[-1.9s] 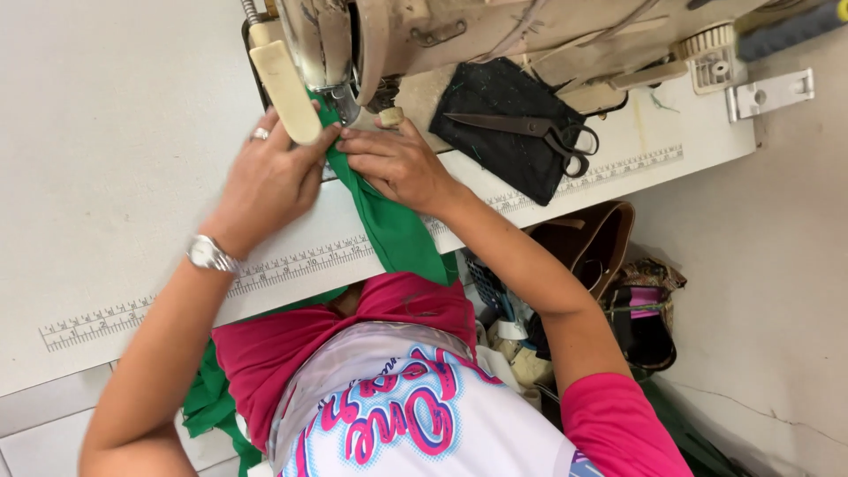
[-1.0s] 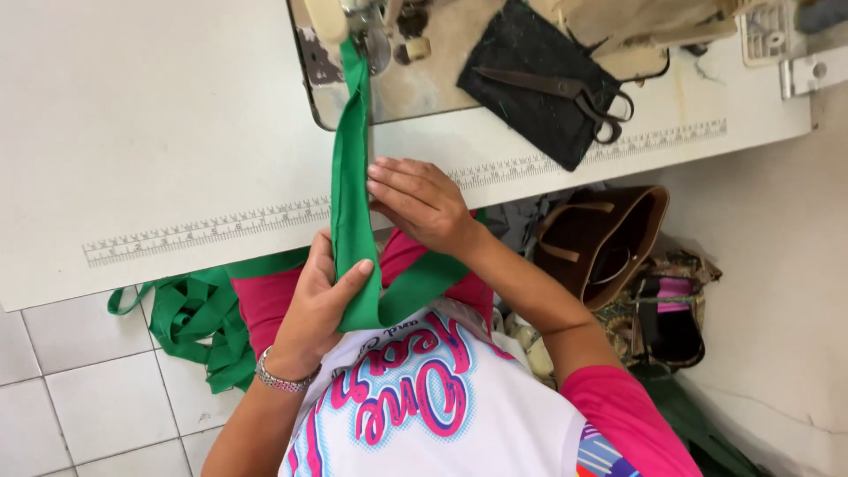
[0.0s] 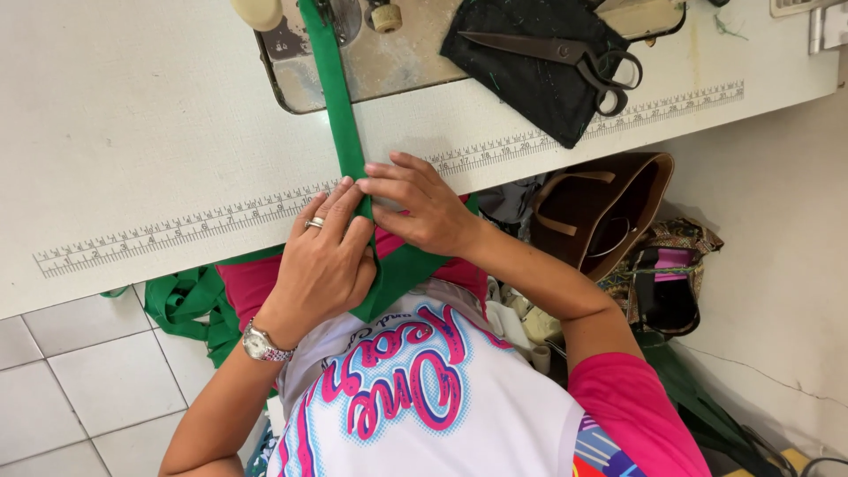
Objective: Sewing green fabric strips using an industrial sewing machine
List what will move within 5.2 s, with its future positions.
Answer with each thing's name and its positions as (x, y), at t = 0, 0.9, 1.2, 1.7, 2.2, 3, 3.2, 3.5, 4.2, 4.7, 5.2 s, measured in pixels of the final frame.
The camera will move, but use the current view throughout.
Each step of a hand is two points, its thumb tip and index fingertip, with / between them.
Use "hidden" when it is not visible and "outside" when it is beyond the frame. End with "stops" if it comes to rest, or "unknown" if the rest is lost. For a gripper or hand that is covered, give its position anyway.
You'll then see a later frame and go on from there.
green fabric strip: (358, 179) (346, 163) (344, 157) (338, 156) (352, 154) (333, 227) (338, 225) (335, 172) (337, 165) (344, 193) (336, 164)
left hand: (366, 245)/(364, 230) (316, 77)/(333, 59) (319, 79)/(335, 60) (307, 65)/(324, 46) (286, 63)/(301, 43) (348, 251)/(331, 237) (348, 249)/(329, 241) (349, 230)/(343, 222) (350, 232)/(350, 216) (320, 159)/(331, 150) (311, 112)/(331, 95)
right hand: (367, 211)/(369, 206) (362, 184)/(359, 187) (357, 162)/(353, 165) (337, 102)/(334, 104) (327, 82)/(327, 83) (337, 197)/(329, 188) (344, 215)/(335, 206) (341, 217)/(344, 209) (350, 211)/(355, 208) (351, 212)/(356, 212) (351, 188)/(348, 191)

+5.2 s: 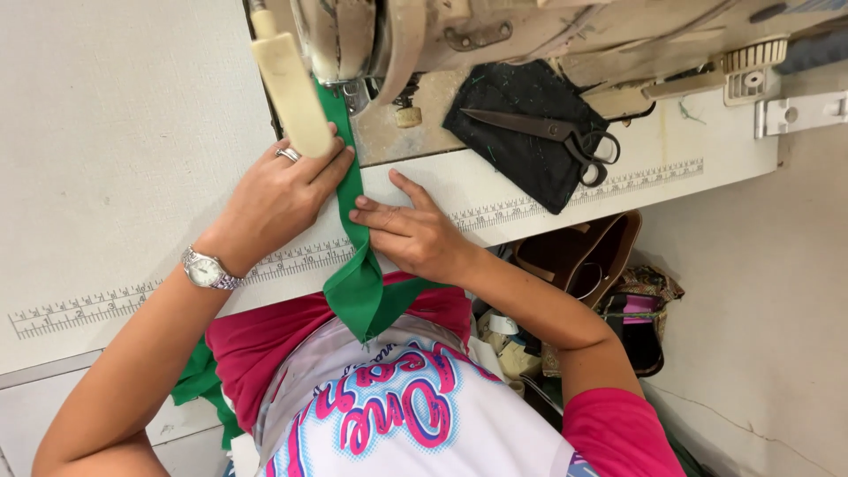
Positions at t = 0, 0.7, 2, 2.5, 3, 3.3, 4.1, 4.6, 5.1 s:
green fabric strip: (354, 212) (360, 210) (328, 291) (345, 256) (349, 236) (348, 233) (351, 231) (345, 215) (338, 206)
left hand: (335, 164)/(355, 151) (313, 114)/(338, 98) (341, 334)/(339, 311) (341, 320)/(338, 305) (357, 301)/(355, 287) (357, 303)/(357, 283) (331, 156)/(332, 154) (319, 193)/(333, 165) (317, 175)/(334, 147)
right hand: (367, 235)/(361, 236) (346, 155)/(350, 163) (347, 284)/(338, 284) (357, 291)/(345, 279) (364, 286)/(357, 280) (364, 280)/(363, 280) (366, 275)/(364, 275) (363, 263)/(360, 264) (352, 223)/(347, 225)

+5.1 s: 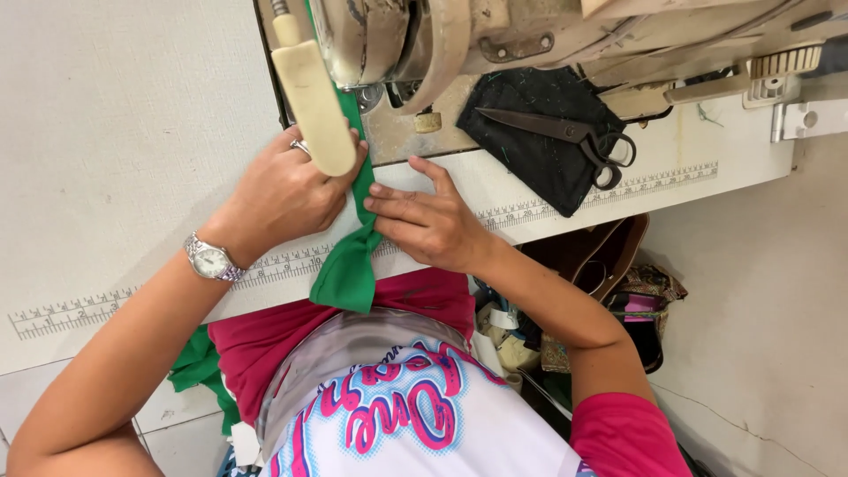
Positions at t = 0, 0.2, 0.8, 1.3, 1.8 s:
green fabric strip: (363, 205) (355, 216) (354, 237) (350, 283) (349, 300)
left hand: (342, 173)/(360, 144) (345, 163)/(360, 135) (336, 186)/(325, 191) (366, 331)/(343, 291) (371, 338)/(334, 285)
right hand: (378, 224)/(371, 225) (373, 207)/(367, 204) (372, 201)/(365, 191) (380, 231)/(372, 205) (369, 254)/(358, 245)

